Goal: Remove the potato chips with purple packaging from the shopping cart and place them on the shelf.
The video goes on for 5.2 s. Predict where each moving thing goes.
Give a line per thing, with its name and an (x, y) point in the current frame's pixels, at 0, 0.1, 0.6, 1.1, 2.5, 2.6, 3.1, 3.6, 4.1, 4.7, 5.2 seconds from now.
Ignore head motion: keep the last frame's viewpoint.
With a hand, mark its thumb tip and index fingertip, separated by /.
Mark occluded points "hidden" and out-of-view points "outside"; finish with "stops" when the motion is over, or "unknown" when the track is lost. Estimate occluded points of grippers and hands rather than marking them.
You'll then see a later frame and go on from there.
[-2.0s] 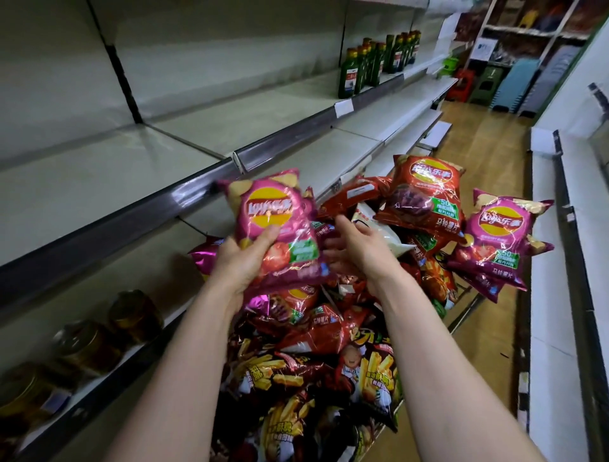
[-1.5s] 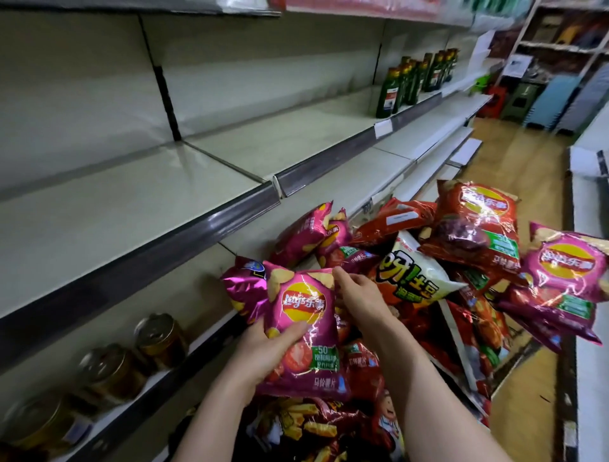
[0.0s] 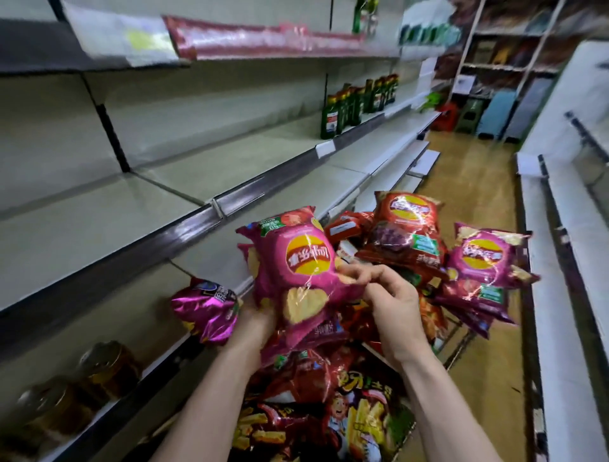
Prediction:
purple Lay's tomato chip bag: (265, 284) (271, 279) (365, 248) outside hidden hidden hidden hidden hidden hidden hidden
purple Lay's tomato chip bag: (303, 271) (316, 270) (438, 270) outside hidden hidden hidden hidden hidden hidden hidden
left hand: (287, 287)/(281, 285) (283, 292)/(279, 281) (422, 288)/(384, 259) outside unknown
right hand: (363, 291)/(355, 289) (368, 276)/(359, 268) (460, 266)/(464, 262) outside unknown

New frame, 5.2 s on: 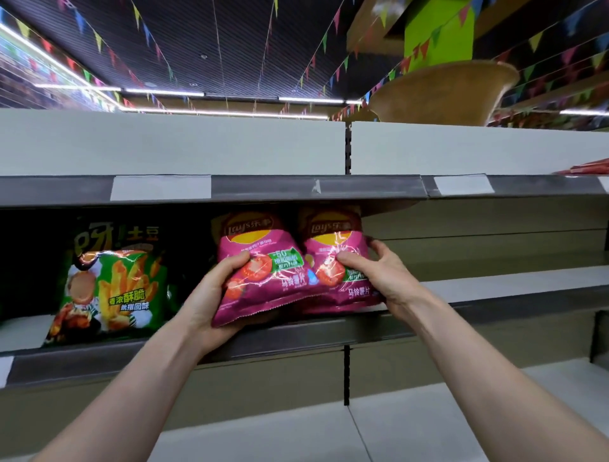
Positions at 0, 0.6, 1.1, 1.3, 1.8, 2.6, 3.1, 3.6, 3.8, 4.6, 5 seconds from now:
purple Lay's tomato chip bag: (259, 267) (268, 264) (270, 266) (271, 268) (291, 278) (436, 255) (407, 240) (395, 239) (396, 238) (400, 238) (429, 237)
purple Lay's tomato chip bag: (335, 262) (329, 261) (325, 255) (324, 254) (323, 260) (320, 270) stops
left hand: (255, 255)/(267, 262) (272, 263)/(257, 258) (269, 266)/(257, 256) (270, 263)/(255, 255) (288, 257)/(281, 255) (434, 243)/(404, 257) (406, 226)/(385, 238) (390, 231)/(365, 238) (375, 227)/(371, 235) (379, 228)/(358, 226) (377, 221)/(385, 227)
right hand: (333, 260)/(360, 242) (320, 254)/(342, 247) (294, 272)/(302, 252) (300, 262)/(304, 253) (291, 245)/(313, 245) (429, 235)/(429, 253) (392, 225)/(390, 228) (384, 231)/(379, 238) (385, 235)/(379, 240) (375, 245)/(374, 229) (409, 232)/(405, 225)

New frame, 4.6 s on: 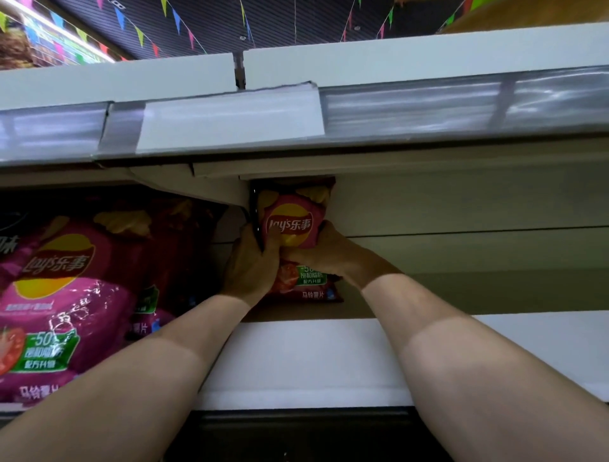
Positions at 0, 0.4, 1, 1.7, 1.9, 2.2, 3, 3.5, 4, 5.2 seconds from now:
purple Lay's tomato chip bag: (296, 240) (297, 246) (195, 334) hidden hidden hidden hidden hidden hidden hidden
left hand: (276, 222)/(260, 218) (237, 213)/(246, 224) outside unknown
right hand: (263, 250)/(301, 222) (290, 233)/(304, 218) outside unknown

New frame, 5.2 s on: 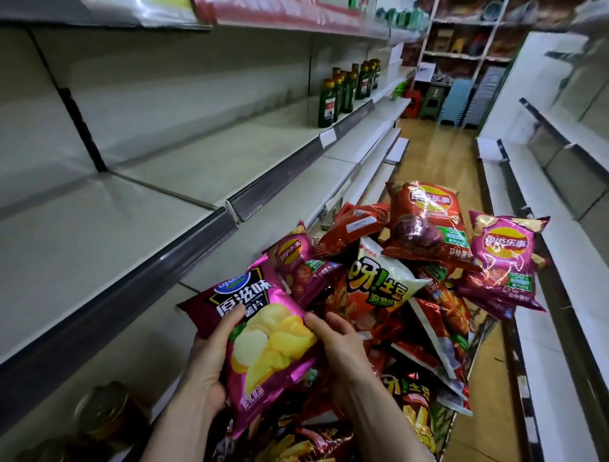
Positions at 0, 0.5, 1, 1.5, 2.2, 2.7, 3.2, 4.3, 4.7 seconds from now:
shiny purple Copico original flavor chip bag: (257, 338) (301, 301) (345, 287) (417, 316) (477, 286) (470, 282) (536, 280) hidden hidden
purple Lay's tomato chip bag: (504, 259) (504, 259) (504, 259) (504, 259) (512, 253) (529, 247) outside hidden hidden
left hand: (250, 309)/(249, 310) (293, 272)/(293, 265) (362, 276)/(349, 260) (440, 308)/(422, 275) (507, 284)/(471, 258) (524, 280)/(463, 264) (605, 299)/(531, 257) unknown
right hand: (301, 316)/(318, 310) (341, 255)/(340, 257) (356, 264)/(365, 261) (455, 252)/(446, 259) (503, 259)/(523, 258) (524, 252)/(546, 250) outside unknown

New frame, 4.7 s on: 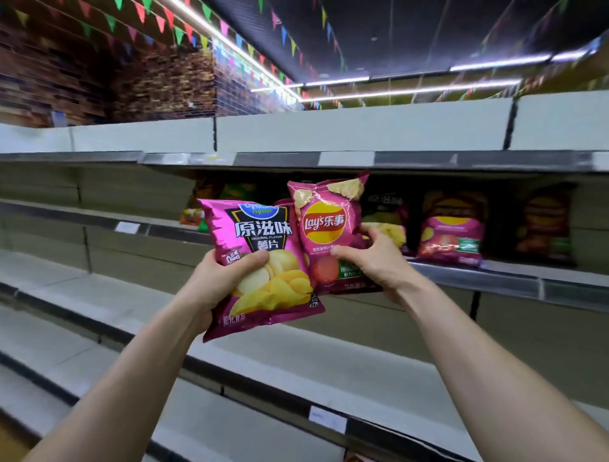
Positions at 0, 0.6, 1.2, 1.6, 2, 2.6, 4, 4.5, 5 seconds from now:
shiny purple Copico original flavor chip bag: (260, 265) (352, 266) (316, 237) (350, 230) (367, 233) (471, 246) (527, 236) (535, 242) (491, 262)
purple Lay's tomato chip bag: (332, 235) (420, 280) (389, 240) (440, 227) (458, 229) (570, 260) (560, 234) (544, 230) (544, 230)
left hand: (268, 258)/(261, 251) (346, 260)/(354, 264) (315, 232)/(320, 240) (351, 221)/(356, 230) (363, 223)/(369, 232) (465, 231)/(465, 244) (534, 228)/(498, 223) (544, 228)/(508, 226) (484, 235)/(457, 243)
right hand: (328, 252)/(347, 228) (408, 261)/(415, 260) (389, 211)/(399, 229) (450, 202)/(457, 215) (461, 202)/(474, 216) (559, 232)/(556, 248) (541, 213)/(551, 224) (558, 196)/(536, 215) (494, 224)/(484, 231)

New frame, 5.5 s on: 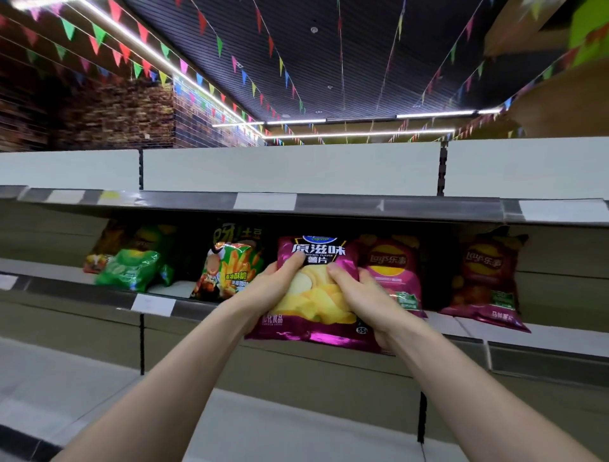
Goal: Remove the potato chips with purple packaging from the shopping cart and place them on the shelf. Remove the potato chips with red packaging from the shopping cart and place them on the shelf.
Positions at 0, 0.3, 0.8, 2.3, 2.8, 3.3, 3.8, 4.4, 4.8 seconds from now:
shiny purple Copico original flavor chip bag: (317, 291) (306, 269) (311, 268) (304, 269) hidden hidden hidden hidden hidden
left hand: (308, 243)/(299, 260) (296, 232)/(282, 242) (301, 256)/(288, 257) (246, 276)/(246, 263) outside unknown
right hand: (324, 255)/(344, 261) (323, 238)/(350, 253) (323, 259)/(359, 260) (273, 278)/(264, 261) outside unknown

